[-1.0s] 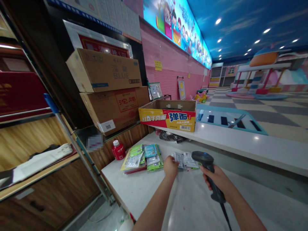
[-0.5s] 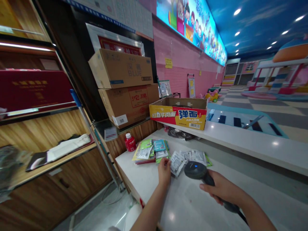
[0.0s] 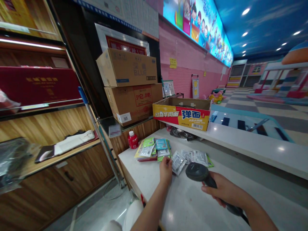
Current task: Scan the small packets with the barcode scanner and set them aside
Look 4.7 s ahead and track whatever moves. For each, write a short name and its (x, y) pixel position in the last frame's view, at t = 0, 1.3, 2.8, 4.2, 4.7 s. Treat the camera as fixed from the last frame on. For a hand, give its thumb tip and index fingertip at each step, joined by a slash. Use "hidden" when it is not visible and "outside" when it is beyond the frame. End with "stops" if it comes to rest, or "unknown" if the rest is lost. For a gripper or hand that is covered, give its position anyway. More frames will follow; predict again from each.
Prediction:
black barcode scanner: (207, 180) (213, 171) (213, 171) (208, 176) (211, 173)
silver packet: (178, 163) (155, 143) (159, 145) stops
silver packet: (188, 157) (188, 157) (175, 154) (162, 154) (151, 145)
left hand: (171, 161)/(171, 162) (153, 146)/(152, 144) (173, 158)/(170, 154) (157, 157)/(155, 155) (146, 148)/(143, 147)
right hand: (202, 187)/(203, 184) (204, 173)/(208, 174) (202, 171)/(206, 172) (197, 179)/(201, 179) (201, 174)/(204, 178)

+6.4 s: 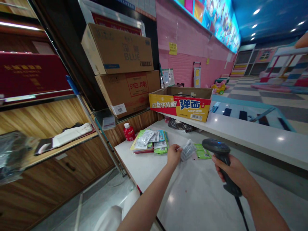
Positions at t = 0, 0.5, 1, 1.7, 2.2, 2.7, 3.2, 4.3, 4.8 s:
black barcode scanner: (223, 160) (201, 169) (199, 173) (203, 168) (203, 167) (203, 166) (217, 162) (224, 159) (217, 160)
silver packet: (188, 150) (163, 159) (164, 159) (156, 151) (144, 135) (146, 137) stops
green packet: (202, 151) (202, 151) (202, 151) (202, 151) (202, 151) (202, 151) (202, 151) (190, 151) (173, 146)
left hand: (181, 150)/(181, 151) (159, 156)/(159, 157) (159, 157)/(159, 158) (152, 153)/(151, 150) (143, 136)/(140, 133) (150, 143)/(148, 139) (166, 150)/(166, 144) (190, 156)/(183, 147) (174, 148)/(172, 147)
right hand: (209, 158)/(215, 161) (191, 171)/(194, 170) (189, 174)/(193, 174) (191, 169)/(196, 172) (192, 169)/(195, 171) (193, 168)/(196, 171) (205, 159)/(213, 167) (210, 156)/(217, 161) (204, 159)/(209, 162)

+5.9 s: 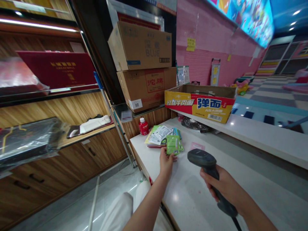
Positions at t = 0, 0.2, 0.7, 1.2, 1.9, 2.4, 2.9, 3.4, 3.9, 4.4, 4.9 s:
black barcode scanner: (210, 171) (214, 170) (217, 168) (217, 168) (237, 160) (236, 161) (209, 172) (208, 173) (212, 171) (216, 168) (215, 167)
green packet: (173, 144) (175, 145) (160, 127) stops
pink packet: (197, 146) (197, 146) (197, 146) (197, 146) (201, 147) (202, 147) (170, 146) (169, 146) (170, 146) (160, 124) (160, 125)
left hand: (174, 153)/(169, 150) (174, 152)/(170, 149) (155, 130)/(154, 128) (155, 132)/(152, 130) (199, 152)/(197, 149) (195, 154)/(192, 148) (169, 152)/(166, 147) (169, 152)/(167, 147) (168, 151)/(167, 147) (154, 128)/(155, 125) (153, 130)/(152, 128)
right hand: (199, 172)/(203, 174) (201, 170)/(206, 174) (204, 168)/(208, 172) (204, 167)/(209, 172) (222, 156)/(227, 162) (220, 157)/(224, 161) (198, 172)/(201, 172) (197, 172)/(202, 175) (200, 171)/(205, 173) (204, 168)/(206, 171) (203, 166)/(206, 174)

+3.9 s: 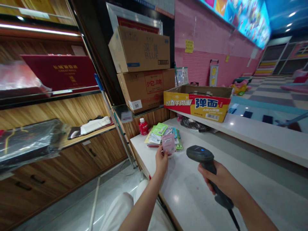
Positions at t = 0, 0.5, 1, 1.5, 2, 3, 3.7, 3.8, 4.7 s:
black barcode scanner: (208, 167) (213, 164) (212, 163) (212, 163) (213, 164) (202, 169) (224, 159) (228, 158) (232, 160)
pink packet: (168, 143) (159, 123) (159, 124) (158, 123) (159, 123) (165, 144) (191, 153) (192, 153) (207, 142)
left hand: (167, 149)/(166, 146) (154, 127)/(155, 125) (153, 130)/(152, 128) (161, 131)/(154, 128) (159, 130)/(155, 129) (166, 151)/(165, 151) (187, 159)/(188, 156) (187, 161)/(189, 159) (192, 151)/(192, 146)
right hand: (198, 167)/(202, 169) (201, 164)/(203, 167) (200, 162)/(203, 170) (200, 163)/(206, 172) (201, 164)/(204, 168) (192, 170)/(196, 172) (211, 156)/(216, 161) (214, 155)/(219, 160) (218, 153)/(223, 161)

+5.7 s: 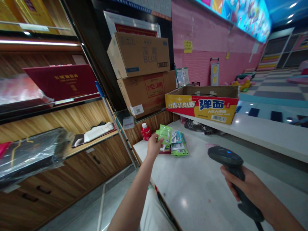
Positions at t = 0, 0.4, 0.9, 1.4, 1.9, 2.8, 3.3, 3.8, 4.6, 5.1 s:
black barcode scanner: (234, 171) (218, 179) (219, 180) (254, 167) (255, 163) (250, 167) (243, 169) (236, 173) (235, 173) (260, 167)
silver packet: (168, 137) (168, 137) (168, 137) (168, 137) (168, 137) (168, 137) (165, 136) (177, 144) (182, 152) (205, 149)
green packet: (165, 134) (172, 148) (173, 149) (206, 153) (212, 146) (213, 149) stops
left hand: (164, 139)/(161, 140) (175, 157)/(172, 155) (175, 158)/(172, 156) (204, 156)/(203, 156) (203, 153)/(203, 149) (185, 145)/(186, 142) (163, 142)/(157, 135) (172, 147)/(170, 145) (179, 155)/(175, 152) (200, 153)/(198, 151)
right hand: (219, 170)/(224, 174) (205, 180)/(209, 181) (206, 180)/(210, 182) (233, 162)/(240, 167) (235, 159)/(242, 164) (231, 163)/(239, 171) (227, 164)/(235, 176) (220, 171)/(222, 173) (219, 171)/(223, 173) (238, 159)/(244, 163)

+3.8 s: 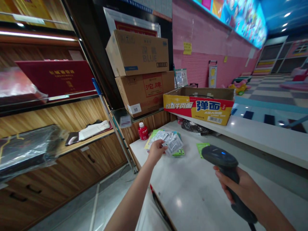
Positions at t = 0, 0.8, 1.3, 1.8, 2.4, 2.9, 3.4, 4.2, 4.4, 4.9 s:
black barcode scanner: (229, 173) (228, 172) (252, 167) (248, 166) (248, 167) (240, 168) (228, 173) (222, 180) (236, 170) (248, 165)
silver packet: (161, 136) (161, 136) (161, 136) (161, 136) (161, 136) (161, 136) (167, 138) (178, 144) (180, 148) (200, 148)
silver packet: (173, 144) (177, 152) (199, 149) (201, 146) (204, 149) stops
left hand: (168, 147)/(166, 145) (175, 155)/(171, 152) (196, 154)/(193, 151) (207, 163)/(207, 153) (199, 155)/(197, 148) (159, 142)/(152, 138) (164, 139)/(162, 139) (176, 145)/(173, 145) (179, 148)/(176, 148) (196, 153)/(198, 151)
right hand: (214, 171)/(216, 173) (213, 171)/(217, 173) (231, 160)/(237, 163) (230, 160)/(235, 164) (228, 161)/(235, 168) (224, 162)/(232, 175) (214, 171)/(217, 173) (209, 181)/(212, 181) (220, 166)/(223, 170) (231, 158)/(234, 161)

